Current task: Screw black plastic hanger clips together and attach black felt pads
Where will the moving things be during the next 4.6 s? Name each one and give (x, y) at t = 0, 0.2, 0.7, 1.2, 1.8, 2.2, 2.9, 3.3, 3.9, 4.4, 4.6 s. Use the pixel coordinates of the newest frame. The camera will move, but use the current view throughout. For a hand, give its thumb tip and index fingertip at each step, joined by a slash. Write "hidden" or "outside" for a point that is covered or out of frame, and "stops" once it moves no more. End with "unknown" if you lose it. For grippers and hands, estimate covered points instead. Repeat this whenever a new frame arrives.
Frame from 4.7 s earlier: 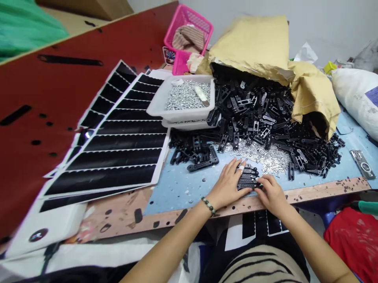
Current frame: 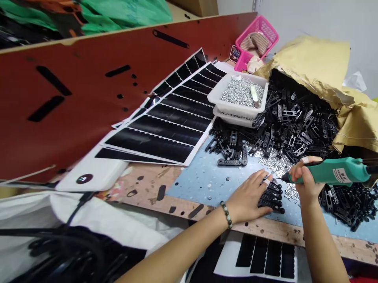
green electric screwdriver: (328, 171) (329, 168) (335, 178) (332, 179) (338, 196) (335, 194) (325, 181) (349, 205) (338, 194) (347, 195) (342, 196)
right hand: (303, 167)/(307, 165) (298, 164)/(302, 162) (296, 170)/(300, 166) (292, 172)/(297, 169) (300, 187)/(305, 181) (300, 188)/(304, 183) (291, 184)/(296, 179) (309, 195)/(307, 192) (300, 192)/(302, 187) (305, 192)/(305, 188) (293, 192)/(296, 188)

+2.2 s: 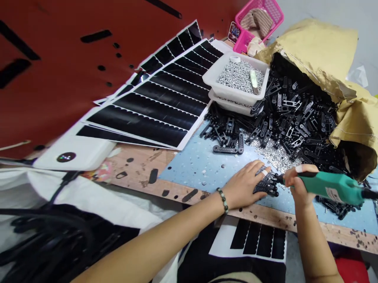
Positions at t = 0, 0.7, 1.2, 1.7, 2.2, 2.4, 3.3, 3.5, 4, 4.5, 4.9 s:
green electric screwdriver: (325, 186) (315, 173) (334, 194) (320, 186) (324, 187) (317, 188) (319, 217) (317, 193) (334, 212) outside outside
left hand: (267, 195)/(272, 170) (266, 195)/(271, 169) (266, 195)/(271, 169) (266, 195)/(271, 169) (267, 195)/(271, 169) (267, 195)/(271, 169) (269, 195)/(272, 169) (268, 196)/(272, 169) (269, 194)/(273, 169) (269, 193)/(273, 168) (277, 195)/(283, 168)
right hand: (295, 178)/(299, 173) (286, 173)/(292, 169) (303, 184)/(301, 182) (294, 182)/(297, 177) (299, 182)/(300, 178) (288, 181)/(291, 177) (283, 203)/(285, 197) (287, 188)/(290, 185) (307, 202)/(309, 196) unknown

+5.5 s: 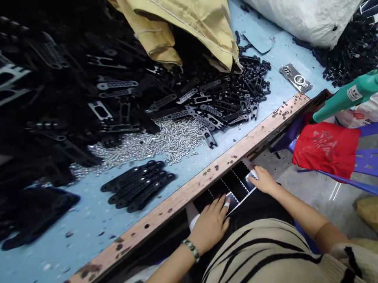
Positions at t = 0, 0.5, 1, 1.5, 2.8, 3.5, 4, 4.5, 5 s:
bunch of black plastic hanger clips: (139, 186) (139, 186) (139, 186) (139, 186) (139, 186) (139, 186) (139, 186) (139, 186) (121, 211)
white sheet of black felt pads: (223, 193) (222, 197) (222, 197) (222, 198) (215, 209) (218, 217) stops
strip of black felt pads: hidden hidden hidden hidden (258, 166) (90, 253) (124, 256) (125, 251) outside
left hand: (226, 216)/(229, 200) (242, 209)/(243, 189) (242, 202)/(250, 188) (245, 204)/(241, 187) (244, 191)/(249, 184) (97, 253)/(124, 229) (104, 261)/(126, 231) (109, 253)/(125, 227) (70, 270)/(91, 243)
right hand: (249, 176)/(252, 166) (253, 167)/(254, 163) (268, 163)/(265, 159) (245, 182)/(247, 169) (260, 164)/(259, 164) (124, 228)/(132, 225) (124, 213)/(144, 212) (133, 208)/(150, 207) (96, 213)/(71, 208)

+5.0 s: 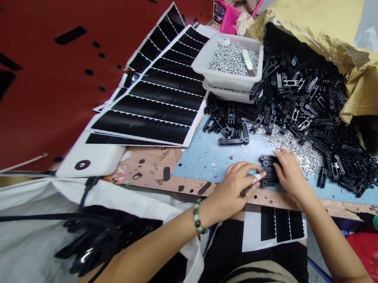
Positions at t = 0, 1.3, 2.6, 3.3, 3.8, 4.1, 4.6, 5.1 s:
strip of black felt pads: (249, 189) (259, 190) (247, 178) (255, 189) (259, 185) (261, 176) (251, 179) hidden
left hand: (257, 184)/(268, 179) (257, 189)/(267, 185) (254, 174)/(267, 165) (259, 182)/(269, 171) (260, 178)/(271, 168) (256, 174)/(274, 164) (247, 175)/(264, 162) (251, 177)/(267, 161)
right hand: (275, 165)/(270, 152) (270, 181)/(271, 173) (276, 171)/(273, 170) (278, 162)/(276, 163) (279, 164)/(282, 162) (266, 174)/(258, 168) (273, 156)/(271, 159) (272, 158)/(272, 160)

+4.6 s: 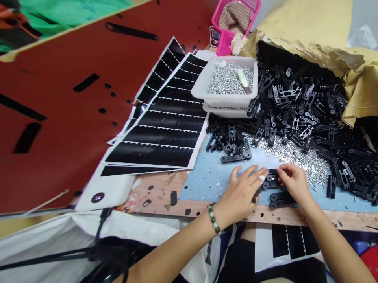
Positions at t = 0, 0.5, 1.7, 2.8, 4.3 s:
bunch of black plastic hanger clips: (276, 187) (276, 187) (284, 185) (295, 184) (280, 181)
left hand: (253, 191)/(269, 175) (257, 191)/(272, 173) (280, 200)/(281, 172) (285, 194)/(288, 165) (280, 194)/(280, 166)
right hand: (277, 168)/(276, 171) (277, 169)/(277, 171) (288, 198)/(280, 186) (307, 196)/(301, 182) (292, 166)/(286, 160)

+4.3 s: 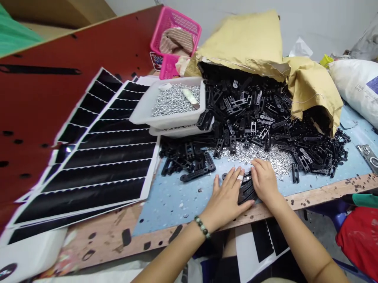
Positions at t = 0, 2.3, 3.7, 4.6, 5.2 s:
bunch of black plastic hanger clips: (246, 187) (253, 178) (235, 189) stops
left hand: (250, 200)/(245, 173) (244, 186)/(249, 167) (239, 236)/(246, 209) (246, 223)/(250, 201) (250, 229)/(248, 203)
right hand: (253, 169)/(247, 165) (280, 180)/(278, 181) (252, 195)/(255, 186) (251, 188)/(251, 191) (240, 235)/(230, 243)

